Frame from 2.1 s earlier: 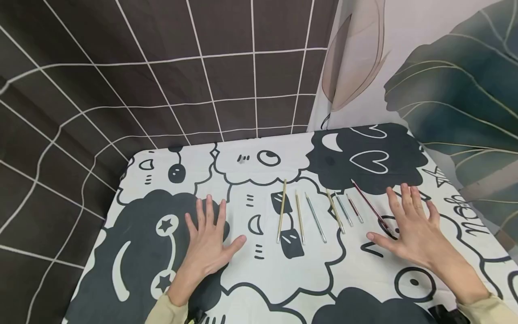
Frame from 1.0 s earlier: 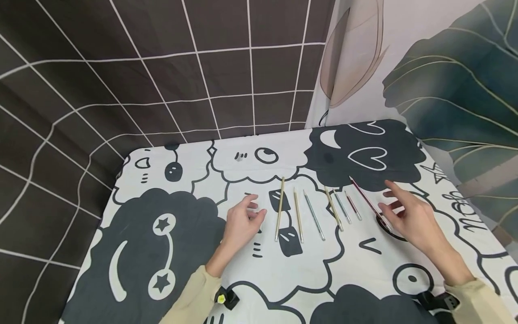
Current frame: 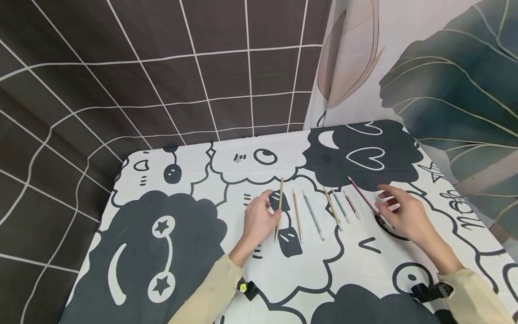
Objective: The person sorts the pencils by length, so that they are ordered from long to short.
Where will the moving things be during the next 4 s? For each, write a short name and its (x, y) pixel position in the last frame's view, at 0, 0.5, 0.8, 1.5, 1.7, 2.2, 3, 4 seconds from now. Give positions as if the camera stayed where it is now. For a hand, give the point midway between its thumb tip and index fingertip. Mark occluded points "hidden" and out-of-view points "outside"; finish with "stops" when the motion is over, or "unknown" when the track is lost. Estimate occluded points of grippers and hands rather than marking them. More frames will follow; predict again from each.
left hand: (279, 201) (282, 202) (282, 203) (282, 204) (281, 207) (280, 208) (280, 208) (278, 212)
right hand: (383, 197) (380, 196) (378, 197) (377, 197) stops

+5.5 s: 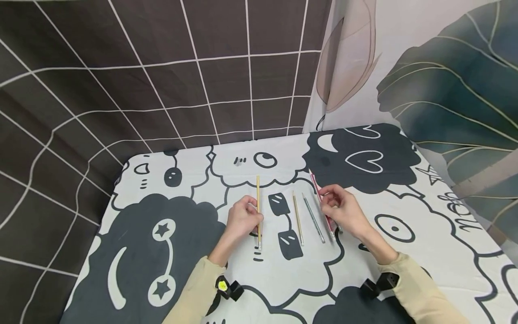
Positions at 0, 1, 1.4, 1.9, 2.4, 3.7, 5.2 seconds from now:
long yellow pencil: (259, 212) (236, 218) stops
long red pencil: (322, 203) (282, 214) (270, 218) (255, 218) (245, 219) stops
left hand: (261, 213) (240, 216) (237, 216) (235, 215) (236, 215) (235, 215) (234, 209)
right hand: (325, 201) (290, 206) (278, 209) (262, 210) (252, 210) (246, 213) (247, 212)

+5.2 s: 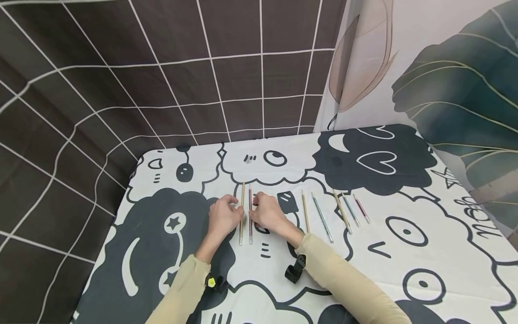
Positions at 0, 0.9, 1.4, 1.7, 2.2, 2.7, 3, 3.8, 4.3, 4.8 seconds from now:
left hand: (242, 206) (269, 210) (279, 213) (285, 215) (293, 216) (302, 216) (305, 215) (307, 211) stops
right hand: (255, 209) (291, 203) (310, 205) (324, 203) (344, 201) (346, 204) (343, 205) (337, 208) (336, 211) (332, 212)

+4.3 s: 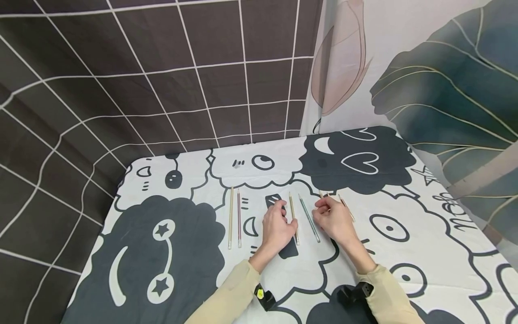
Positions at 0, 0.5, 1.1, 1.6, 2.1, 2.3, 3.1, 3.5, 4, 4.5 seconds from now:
medium yellow pencil: (293, 217) (293, 217) (295, 215) (296, 215) (295, 215) (294, 215) (291, 217) (289, 218) (279, 218) (261, 216)
medium teal pencil: (309, 218) (309, 218) (310, 214) (310, 214) (312, 214) (311, 214) (312, 215) (310, 216) (304, 218) (298, 218)
left hand: (294, 212) (296, 213) (297, 214) (297, 213) (294, 214) (294, 215) (293, 217) (291, 217) (281, 215) (265, 213)
right hand: (321, 211) (318, 211) (315, 215) (314, 216) (313, 216) (313, 216) (316, 218) (315, 217) (309, 215) (304, 216)

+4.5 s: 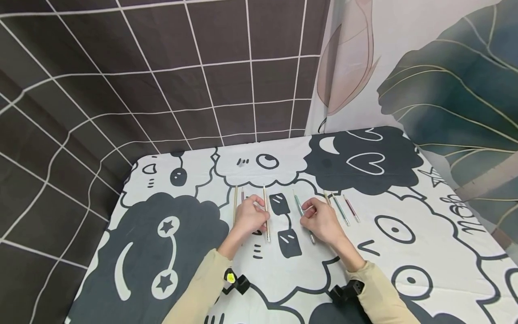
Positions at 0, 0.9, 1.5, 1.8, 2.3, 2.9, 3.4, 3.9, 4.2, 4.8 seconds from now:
medium yellow pencil: (266, 214) (252, 215) stops
medium teal pencil: (303, 217) (300, 219) (297, 221) (296, 220) (295, 220) (295, 220) (295, 219) (290, 219) (286, 218) (278, 220)
left hand: (269, 212) (254, 213) (253, 215) (253, 216) (253, 216) (254, 220) (254, 220) (252, 220) (252, 216) (249, 209)
right hand: (308, 215) (305, 217) (301, 218) (300, 217) (299, 217) (299, 217) (300, 217) (294, 217) (291, 217) (283, 219)

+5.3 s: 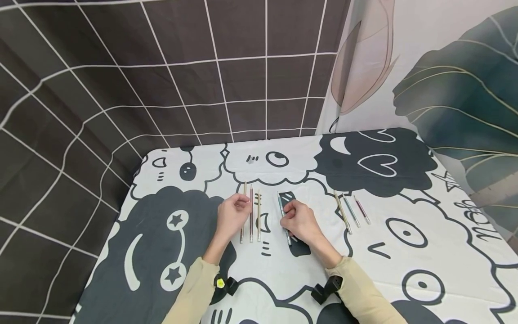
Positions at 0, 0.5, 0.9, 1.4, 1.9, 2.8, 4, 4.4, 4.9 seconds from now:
medium teal pencil: (284, 219) (278, 219) (273, 218) (269, 217) (267, 215) (266, 216) (267, 195) stops
left hand: (253, 203) (250, 203) (250, 203) (249, 204) (250, 203) (251, 203) (274, 206) (292, 208) (311, 207)
right hand: (289, 218) (282, 217) (278, 216) (273, 215) (272, 214) (272, 215) (303, 207) (321, 206) (349, 205)

